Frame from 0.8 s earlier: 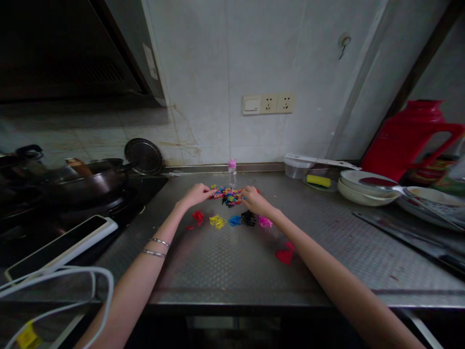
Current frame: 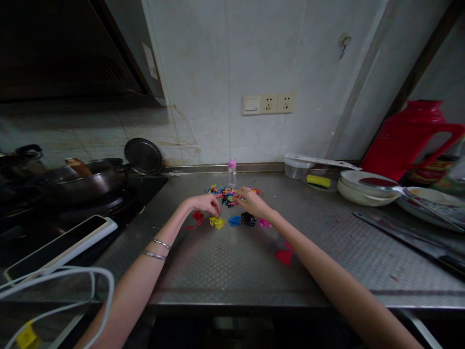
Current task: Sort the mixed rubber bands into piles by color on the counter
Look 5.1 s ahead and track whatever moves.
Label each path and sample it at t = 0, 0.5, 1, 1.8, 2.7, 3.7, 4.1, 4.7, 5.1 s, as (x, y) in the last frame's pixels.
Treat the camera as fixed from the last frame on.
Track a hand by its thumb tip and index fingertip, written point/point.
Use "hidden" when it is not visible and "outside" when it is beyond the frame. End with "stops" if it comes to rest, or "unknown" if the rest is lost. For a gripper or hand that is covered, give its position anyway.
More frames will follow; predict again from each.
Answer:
black rubber band: hidden hidden hidden hidden hidden hidden (221, 199) (234, 203) (247, 211)
left hand: (216, 216)/(220, 216) (219, 216)/(220, 216) (230, 207)/(231, 209) (244, 199)/(248, 195) (216, 190)/(218, 189) (224, 203)/(223, 203) (220, 200)/(221, 201) (234, 203)/(234, 205) (246, 212)/(247, 210)
right hand: (236, 199)/(233, 200) (245, 195)/(243, 197) (255, 192)/(253, 193) (259, 197)/(256, 197) (257, 194)/(256, 194) (240, 199)/(235, 198) (253, 195)/(249, 194) (260, 198)/(254, 196) (253, 200)/(252, 197)

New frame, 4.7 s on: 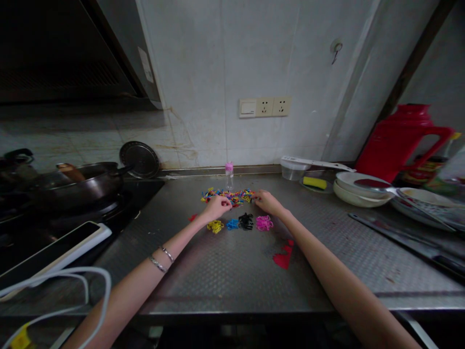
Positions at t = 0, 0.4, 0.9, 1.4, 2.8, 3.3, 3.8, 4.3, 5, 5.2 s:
black rubber band: (231, 207) (244, 214) hidden hidden hidden hidden hidden hidden hidden hidden
pink rubber band: hidden hidden hidden hidden hidden hidden hidden (248, 199) (255, 218) (256, 220)
left hand: (231, 206)/(232, 208) (243, 215)/(245, 214) (223, 202)/(223, 203) (228, 210)/(227, 210) (228, 209)/(229, 211) (237, 206)/(237, 205) (235, 213)/(236, 213) (232, 209)/(234, 211) (232, 214)/(234, 216) (232, 215)/(234, 216)
right hand: (258, 201)/(251, 199) (251, 203)/(249, 200) (253, 201)/(250, 200) (253, 201)/(250, 197) (256, 201)/(249, 198) (247, 205)/(242, 205) (244, 206)/(240, 206) (251, 201)/(246, 202) (259, 224)/(257, 222) (263, 224)/(257, 224)

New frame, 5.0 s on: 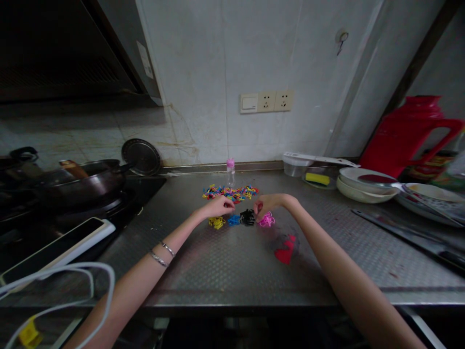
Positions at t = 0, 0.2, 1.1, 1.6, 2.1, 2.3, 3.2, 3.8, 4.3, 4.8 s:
left hand: (233, 211)/(236, 212) (233, 211)/(236, 212) (236, 219)/(238, 217) (227, 207)/(228, 206) (225, 204)/(227, 203) (226, 205)/(229, 204) (239, 203)/(240, 204) (231, 192)/(231, 194) (219, 190)/(219, 192) (221, 198)/(220, 198)
right hand: (261, 220)/(259, 218) (264, 220)/(259, 220) (245, 223)/(241, 218) (251, 199)/(249, 201) (257, 195)/(256, 195) (258, 195)/(257, 195) (254, 199)/(253, 198) (252, 200)/(249, 200) (255, 198)/(252, 198) (233, 203)/(230, 202)

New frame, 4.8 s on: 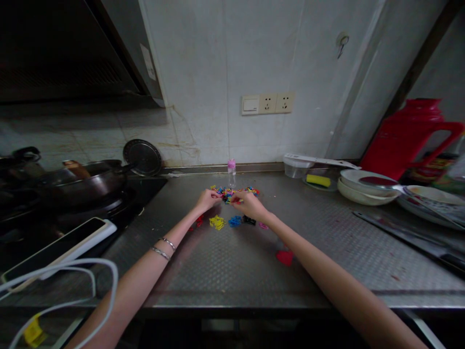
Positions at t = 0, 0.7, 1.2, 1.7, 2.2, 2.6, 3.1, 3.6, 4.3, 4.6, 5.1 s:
blue rubber band: hidden hidden (223, 202) (234, 214) hidden hidden hidden hidden hidden hidden hidden
left hand: (222, 199)/(221, 198) (227, 204)/(225, 203) (223, 201)/(224, 202) (234, 215)/(235, 217) (233, 211)/(234, 214) (231, 210)/(232, 213) (227, 203)/(229, 206) (208, 197)/(209, 197) (209, 200)/(209, 200) (208, 199)/(209, 200) (204, 194)/(205, 196)
right hand: (235, 204)/(231, 203) (246, 193)/(242, 192) (257, 195)/(254, 195) (261, 197)/(259, 194) (258, 197)/(258, 195) (258, 195)/(260, 196) (263, 191)/(263, 193) (242, 207)/(241, 209) (242, 209)/(239, 211) (243, 208)/(241, 211) (245, 208)/(244, 210)

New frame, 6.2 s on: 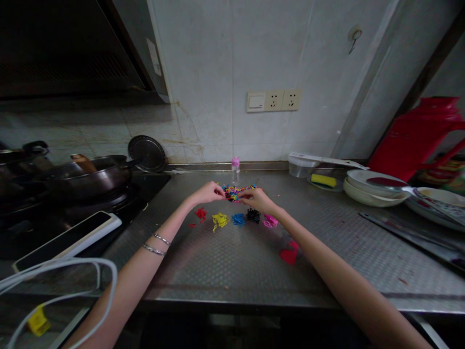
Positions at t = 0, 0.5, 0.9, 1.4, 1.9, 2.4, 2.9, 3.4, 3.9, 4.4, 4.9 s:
red rubber band: (225, 198) (201, 210) hidden hidden hidden hidden hidden hidden hidden hidden hidden
red rubber band: hidden hidden hidden (212, 197) (205, 208) hidden hidden hidden hidden hidden hidden
left hand: (226, 198)/(228, 199) (198, 207)/(201, 207) (209, 196)/(208, 197) (211, 197)/(211, 199) (205, 206)/(205, 207) (209, 205)/(209, 206) (211, 201)/(212, 203) (213, 198)/(213, 201) (212, 195)/(212, 196) (208, 194)/(207, 195) (208, 195)/(208, 195)
right hand: (241, 201)/(236, 198) (242, 211)/(235, 210) (248, 201)/(242, 202) (253, 200)/(249, 202) (250, 200)/(245, 200) (243, 201)/(241, 201) (244, 199)/(244, 199) unknown

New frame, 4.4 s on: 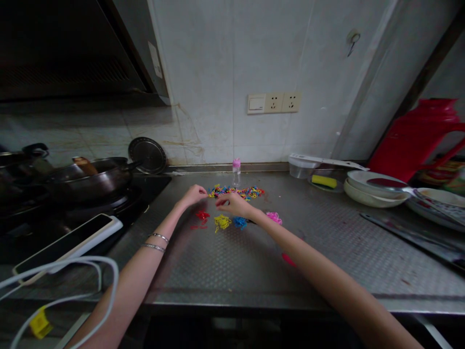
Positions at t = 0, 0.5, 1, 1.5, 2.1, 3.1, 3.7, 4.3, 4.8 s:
red rubber band: hidden hidden hidden hidden hidden hidden hidden (263, 191) (241, 195)
left hand: (209, 196)/(208, 196) (209, 197)/(209, 197) (208, 193)/(208, 193) (205, 192)/(206, 193) (207, 189)/(209, 189) (219, 206)/(218, 208) (219, 196)/(218, 199) (219, 195)/(218, 198) (238, 201)/(240, 195)
right hand: (219, 208)/(215, 207) (253, 191)/(251, 191) (258, 191)/(255, 190) (257, 193)/(254, 194) (258, 194)/(254, 195) (259, 197)/(258, 197) (256, 195)/(258, 196) (264, 189)/(263, 191) (244, 193)/(242, 196)

